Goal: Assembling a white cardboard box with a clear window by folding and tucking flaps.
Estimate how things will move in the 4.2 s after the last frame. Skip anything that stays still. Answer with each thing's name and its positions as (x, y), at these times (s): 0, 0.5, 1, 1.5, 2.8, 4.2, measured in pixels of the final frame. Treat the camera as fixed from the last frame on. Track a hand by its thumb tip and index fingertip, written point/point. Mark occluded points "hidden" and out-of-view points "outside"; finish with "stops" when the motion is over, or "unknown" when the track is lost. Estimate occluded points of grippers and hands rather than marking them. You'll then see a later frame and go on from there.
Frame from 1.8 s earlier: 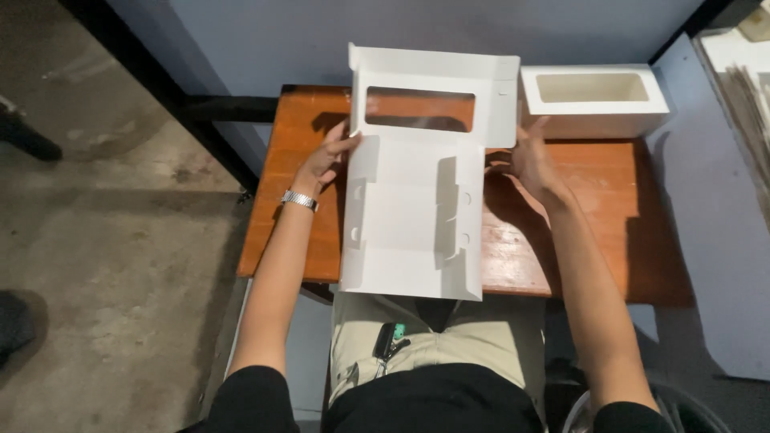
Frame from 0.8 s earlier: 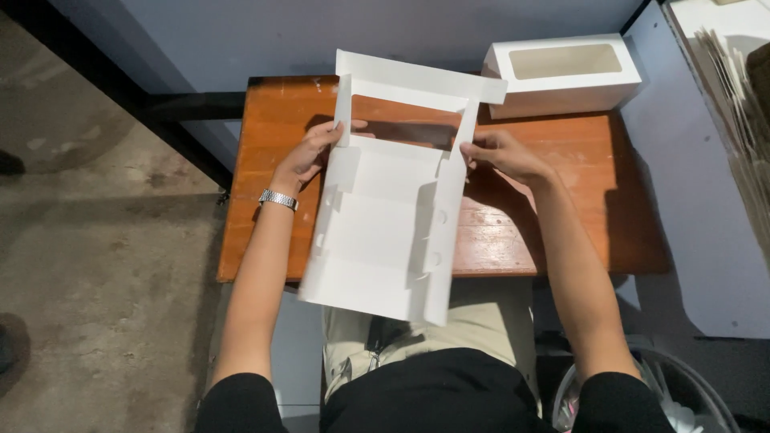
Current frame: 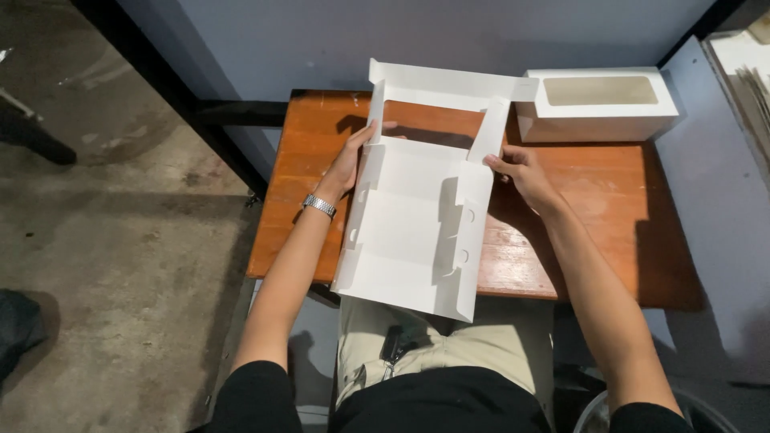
unfolded white cardboard box with clear window: (421, 192) (423, 188) (435, 195) (435, 203) (447, 219) (457, 229)
left hand: (374, 122)/(396, 124) (373, 125)/(396, 124) (384, 133)/(405, 131) (388, 128)/(408, 138) (393, 134)/(408, 135) (392, 134)/(398, 122)
right hand: (486, 157)/(482, 165) (505, 137)/(485, 152) (503, 138)/(497, 153) (509, 132)/(500, 152) (523, 130)/(518, 150) (535, 123)/(535, 127)

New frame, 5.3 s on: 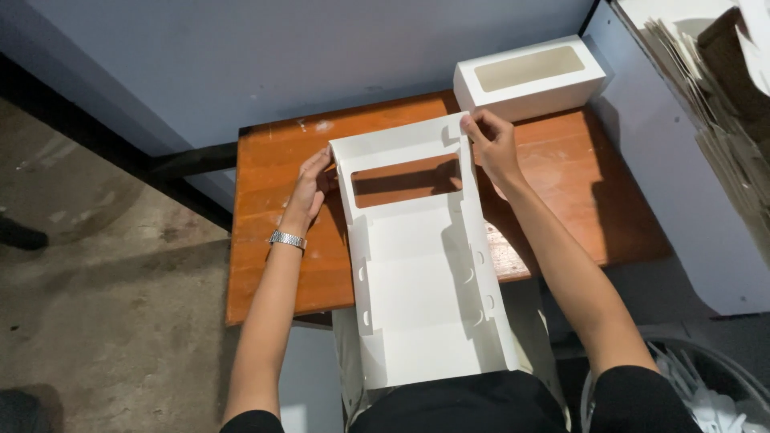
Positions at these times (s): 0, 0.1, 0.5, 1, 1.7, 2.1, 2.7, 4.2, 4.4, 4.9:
unfolded white cardboard box with clear window: (416, 247) (416, 249) (417, 248) (418, 247) (413, 252) (411, 254) (413, 256) (417, 260) (414, 260) (390, 236)
left hand: (328, 153)/(342, 148) (329, 153)/(341, 150) (328, 155)/(340, 148) (328, 154)/(340, 148) (328, 149)/(334, 158) (328, 149)/(341, 154) (331, 155)/(348, 164) (347, 167)/(350, 141) (349, 167)/(351, 142) (319, 152)/(313, 135)
right hand: (464, 118)/(464, 136) (463, 121)/(465, 134) (466, 120)/(468, 132) (473, 113)/(471, 130) (455, 122)/(456, 141) (454, 123)/(456, 143) (451, 126)/(455, 145) (445, 128)/(449, 158) (444, 134)/(452, 163) (461, 118)/(448, 133)

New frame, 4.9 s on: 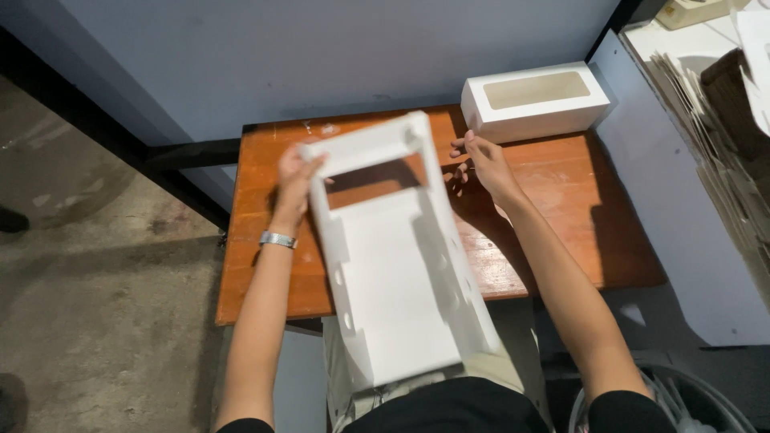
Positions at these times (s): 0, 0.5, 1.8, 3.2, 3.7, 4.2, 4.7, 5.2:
unfolded white cardboard box with clear window: (390, 245) (297, 220) (403, 232) (407, 224) (406, 224) (406, 226) (405, 224) (403, 218)
left hand: (325, 156)/(320, 139) (235, 286)/(178, 285) (359, 142)/(331, 172) (349, 147)/(350, 144) (344, 148)/(349, 138) (347, 155)/(346, 134) (327, 147)/(342, 141) (326, 155)/(334, 132)
right hand: (470, 134)/(454, 147) (473, 133)/(463, 142) (444, 165)/(449, 136) (463, 147)/(459, 132) (466, 147)/(458, 129) (457, 147)/(460, 127) (462, 147)/(461, 126) (467, 146)/(470, 121)

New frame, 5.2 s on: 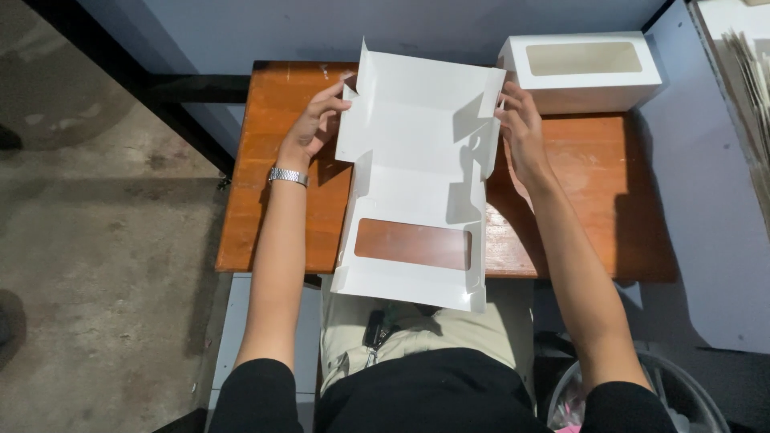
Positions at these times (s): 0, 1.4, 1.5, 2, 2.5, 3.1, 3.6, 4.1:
unfolded white cardboard box with clear window: (420, 184) (434, 191) (433, 190) (432, 190) (407, 184) (416, 181) (417, 167) (409, 145)
left hand: (346, 105)/(356, 80) (363, 118)/(365, 84) (364, 113)/(363, 87) (363, 94)/(370, 96) (352, 103)/(357, 72) (369, 113)/(358, 88) (344, 103)/(342, 71) (349, 114)/(343, 54)
right hand: (501, 113)/(507, 86) (482, 113)/(505, 85) (483, 113)/(504, 84) (496, 111)/(513, 81) (490, 115)/(492, 101) (474, 122)/(509, 82) (507, 125)/(511, 82) (479, 138)/(497, 112)

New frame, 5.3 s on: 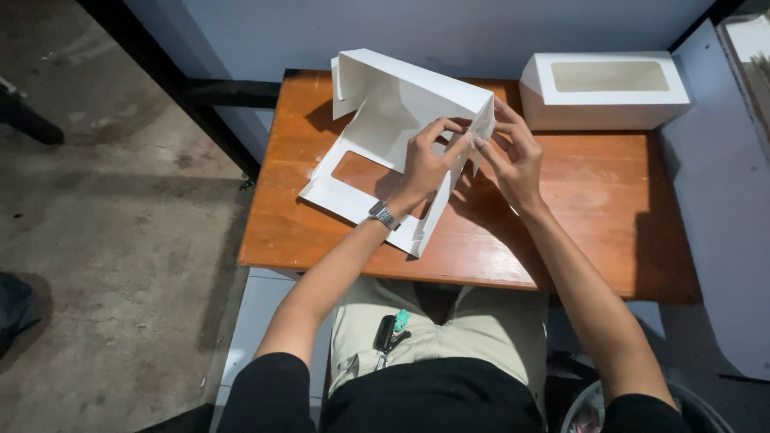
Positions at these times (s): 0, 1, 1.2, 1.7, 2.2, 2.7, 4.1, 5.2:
left hand: (468, 137)/(460, 133) (470, 139)/(473, 132) stops
right hand: (478, 140)/(481, 129) (485, 141)/(488, 143) (487, 141)/(487, 144) (488, 138)/(492, 145) (488, 138)/(489, 143) (485, 139)/(489, 147) (480, 143)/(480, 137) (478, 143)/(486, 145)

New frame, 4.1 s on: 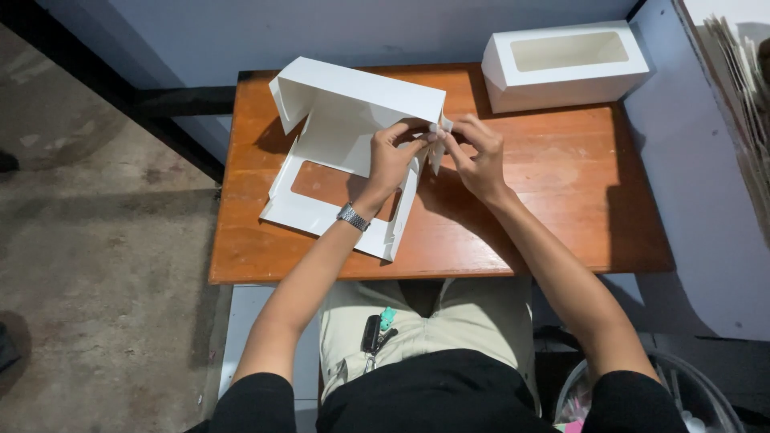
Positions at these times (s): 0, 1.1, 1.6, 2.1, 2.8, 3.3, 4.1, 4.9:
unfolded white cardboard box with clear window: (350, 149) (348, 150) (348, 151) (353, 150) (350, 150) (348, 150) (328, 159) (350, 172)
left hand: (431, 138)/(433, 123) (436, 140)/(435, 129) (427, 133)/(425, 119) (436, 135)/(436, 124) (435, 140)/(434, 131) (430, 124)/(427, 104) (414, 200)/(413, 201) (391, 241)/(396, 235)
right hand: (442, 134)/(442, 128) (440, 134)/(448, 136) (442, 139)/(437, 132) (446, 128)/(444, 128) (445, 131)/(444, 130) (435, 138)/(426, 122) (478, 108)/(450, 111) (472, 110)/(458, 114)

